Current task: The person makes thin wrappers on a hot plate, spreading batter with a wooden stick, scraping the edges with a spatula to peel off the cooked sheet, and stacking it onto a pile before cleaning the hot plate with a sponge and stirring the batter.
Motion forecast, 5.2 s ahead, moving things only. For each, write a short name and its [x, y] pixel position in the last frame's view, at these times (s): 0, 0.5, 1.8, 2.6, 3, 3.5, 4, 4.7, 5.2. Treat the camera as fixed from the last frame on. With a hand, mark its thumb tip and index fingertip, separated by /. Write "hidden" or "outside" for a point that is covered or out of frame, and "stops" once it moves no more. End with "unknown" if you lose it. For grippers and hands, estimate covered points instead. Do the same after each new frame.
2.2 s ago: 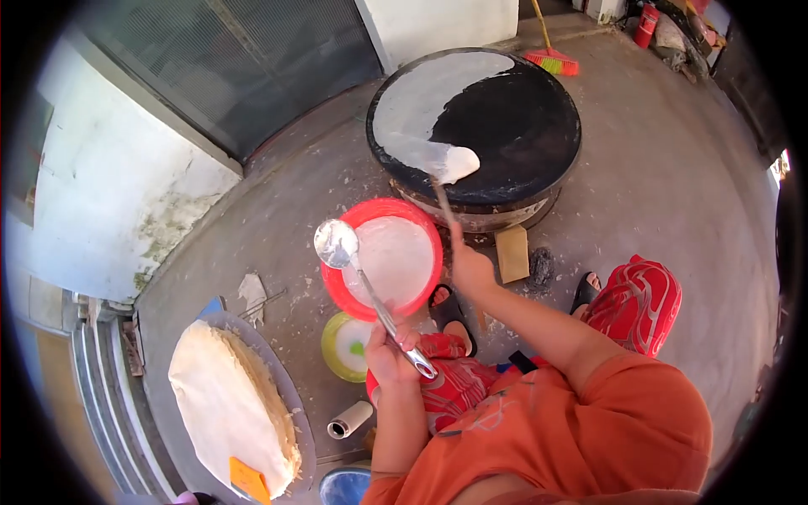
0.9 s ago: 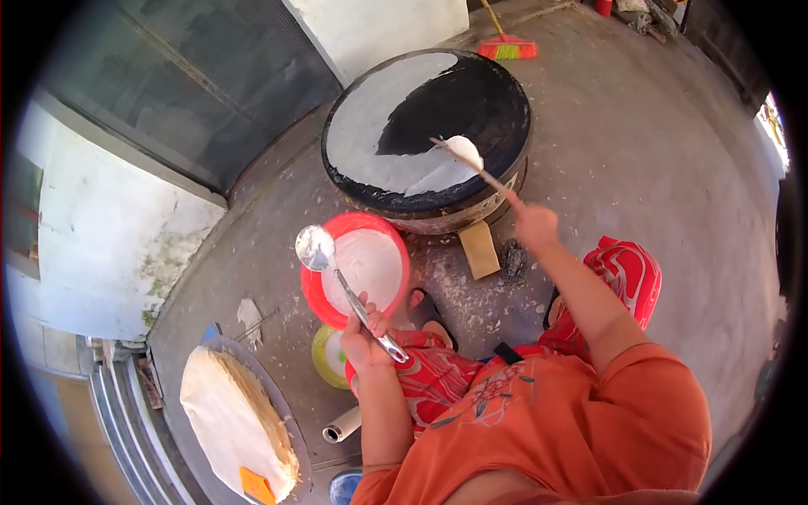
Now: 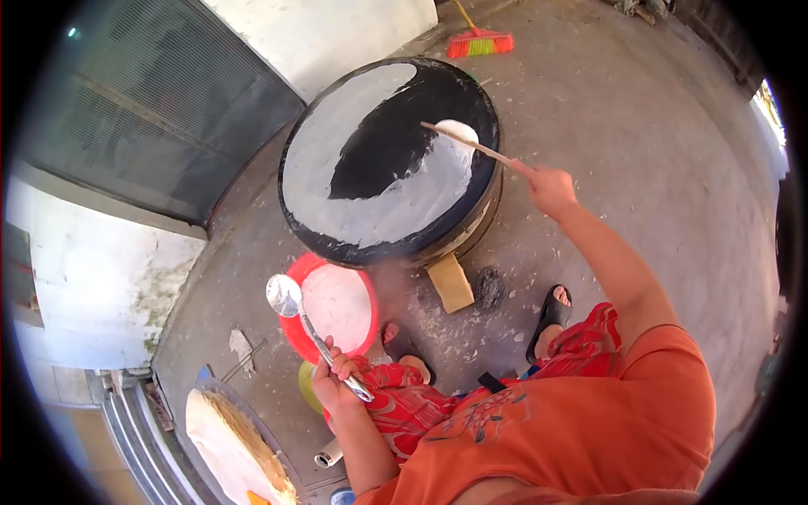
wooden spreading stick: [477, 146] [463, 115] [440, 60] [436, 110] [415, 113] [384, 158] [389, 145] [366, 211] [402, 159]
metal ladle: [314, 335] [319, 313] [316, 294] [308, 321] [304, 331] [300, 335] [299, 343] [299, 349] [301, 350]
left hand: [322, 354]/[328, 338] [325, 332]/[331, 316] [324, 316]/[331, 300] [316, 344]/[322, 327] [312, 353]/[317, 338] [309, 356]/[315, 342] [307, 361]/[314, 346] [307, 368]/[313, 353] [309, 369]/[315, 354]
right hand: [532, 190]/[514, 170] [515, 144]/[498, 132] [470, 85]/[459, 73] [464, 121]/[457, 119] [433, 134]/[429, 131] [418, 165]/[411, 160] [425, 162]/[418, 159] [408, 232]/[391, 218] [443, 198]/[429, 180]

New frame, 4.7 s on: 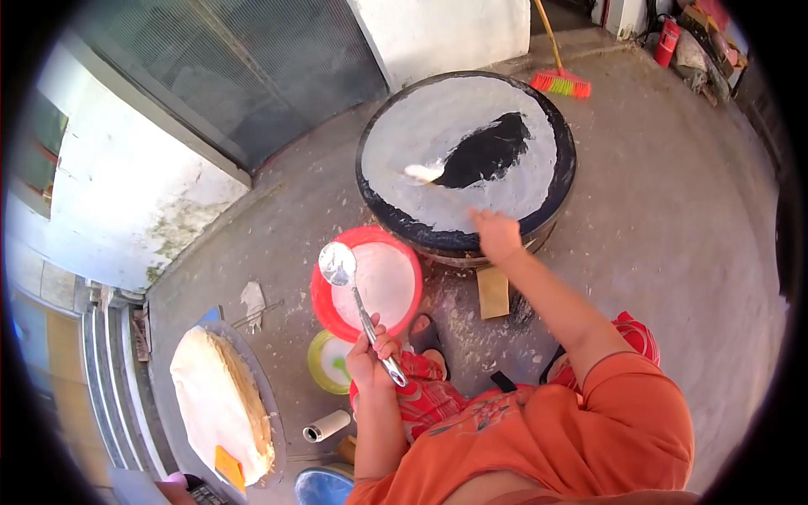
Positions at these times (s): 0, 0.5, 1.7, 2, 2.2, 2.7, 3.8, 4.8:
wooden spreading stick: [454, 198] [499, 163] [552, 158] [555, 150] [573, 154] [547, 182] [518, 206] [549, 202]
metal ladle: [360, 308] [362, 310] [373, 301] [379, 297] [378, 297] [378, 303] [369, 315] [376, 311]
left hand: [362, 329]/[374, 316] [365, 330]/[376, 317] [374, 323]/[386, 309] [380, 321]/[390, 307] [379, 318]/[391, 306] [379, 323]/[390, 311] [371, 334]/[383, 321] [374, 330]/[387, 318]
right hand: [488, 228]/[475, 211] [525, 207]/[517, 188] [570, 200]/[570, 184] [577, 173]/[570, 164] [583, 179]/[576, 174] [561, 200]/[555, 194] [534, 253]/[528, 228] [568, 252]/[562, 229]

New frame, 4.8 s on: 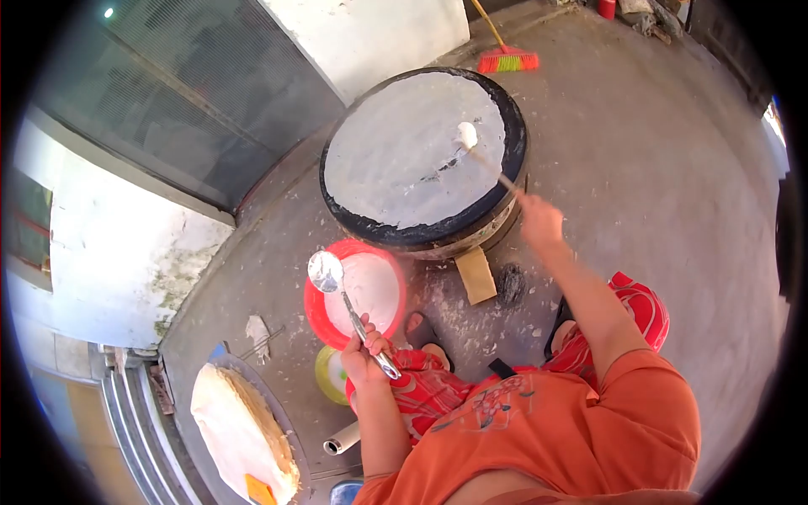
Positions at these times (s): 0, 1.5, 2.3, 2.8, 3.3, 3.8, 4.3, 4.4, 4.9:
wooden spreading stick: [499, 175] [487, 216] [473, 201] [488, 218] [517, 211] [424, 212] [395, 185] [386, 192] [392, 187]
metal ladle: [352, 312] [395, 275] [380, 238] [318, 319] [364, 332] stops
left hand: [354, 330]/[363, 316] [401, 299]/[413, 299] [373, 263]/[388, 244] [315, 337]/[328, 328] [319, 334]/[323, 330] [381, 259]/[385, 252] [383, 255]/[388, 244] stops
right hand: [530, 219]/[518, 198] [510, 240]/[503, 229] [494, 233]/[488, 222] [503, 267]/[500, 258] [520, 244]/[526, 200] [460, 234]/[451, 219] [428, 203]/[420, 193] [427, 206]/[420, 196] [413, 193]/[407, 187]

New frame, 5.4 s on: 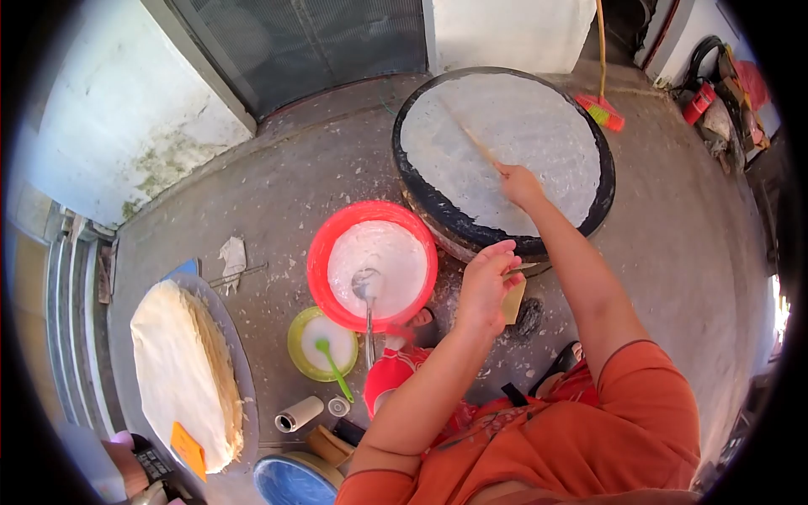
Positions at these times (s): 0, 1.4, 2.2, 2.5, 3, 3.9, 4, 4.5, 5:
wooden spreading stick: [480, 146] [591, 197] [552, 246] [591, 247] [518, 222] [481, 173] [497, 168] [576, 240] [574, 245]
left hand: [508, 253]/[512, 244] [520, 259]/[523, 251] [524, 267]/[528, 259] [522, 268]/[527, 260] [523, 269]/[528, 261] [518, 265]/[524, 254] [518, 267]/[525, 256] [517, 273]/[522, 264] [518, 277]/[522, 266]
right hand: [508, 172]/[501, 161] [595, 238]/[593, 231] [578, 295]/[572, 278] [602, 305]/[603, 288] [549, 262]/[539, 246] [512, 209]/[505, 199] [522, 218]/[513, 207] [588, 289]/[583, 274] [578, 310]/[583, 288]

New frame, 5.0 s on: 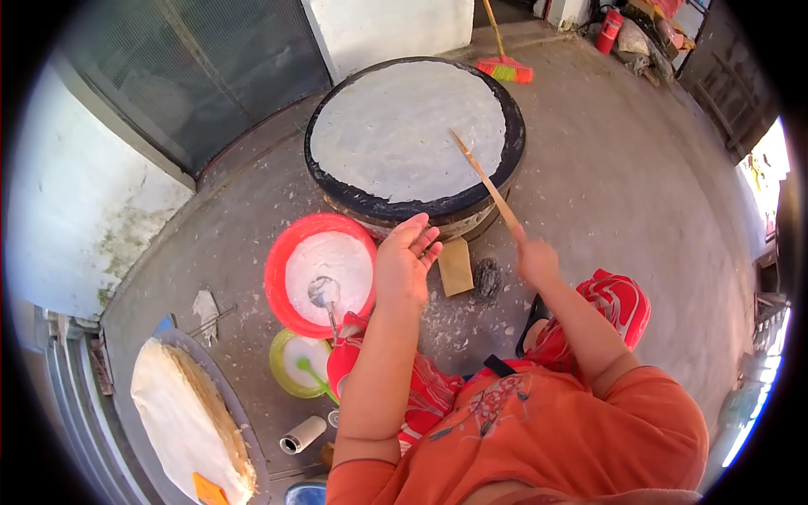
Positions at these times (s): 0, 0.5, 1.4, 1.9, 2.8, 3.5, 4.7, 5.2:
wooden spreading stick: [492, 191] [378, 260] [356, 261] [346, 262] stops
orange scraper spatula: [210, 490] [210, 490] [210, 490] [203, 499] [373, 338] [505, 92] [296, 131] [413, 246]
left hand: [415, 226]/[420, 217] [421, 233]/[427, 225] [231, 295]/[218, 285] [216, 494]/[212, 494] [344, 378]/[336, 355] [352, 314]/[333, 300] [346, 255]/[334, 252] [356, 306]/[341, 293]
right hand: [517, 249]/[514, 227] [446, 297]/[433, 287] [469, 342]/[462, 333] [473, 337]/[466, 329] [410, 309]/[383, 287] [518, 88]/[529, 72] [306, 119]/[287, 119] [444, 224]/[439, 220]

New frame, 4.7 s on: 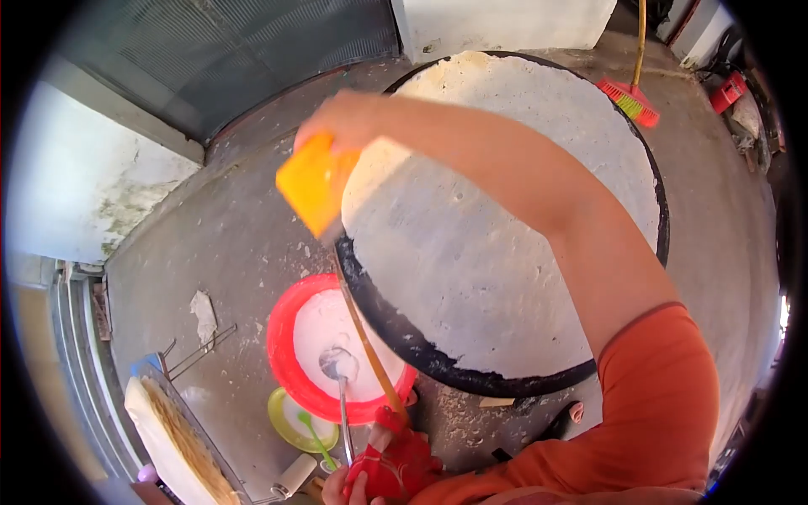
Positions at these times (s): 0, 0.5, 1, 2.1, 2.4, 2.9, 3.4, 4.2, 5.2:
orange scraper spatula: [316, 184] [468, 500] [666, 327] [536, 483] [558, 461] outside outside outside hidden
thin round wrapper sheet: [499, 221] [499, 221] [499, 221] [499, 221] [523, 193] [555, 197] [531, 151] [516, 198] [258, 435]
left hand: [378, 494]/[360, 473] outside outside [469, 366]/[476, 350] [497, 307]/[497, 300] [549, 367]/[583, 360] [459, 347]/[455, 335] [434, 268]/[428, 270] unknown
right hand: [341, 153]/[304, 149] [517, 477]/[515, 462] [665, 329]/[678, 317] [563, 443]/[555, 438] [559, 416]/[554, 404] [567, 467]/[560, 462] [588, 484]/[587, 481] [598, 477]/[600, 473] unknown

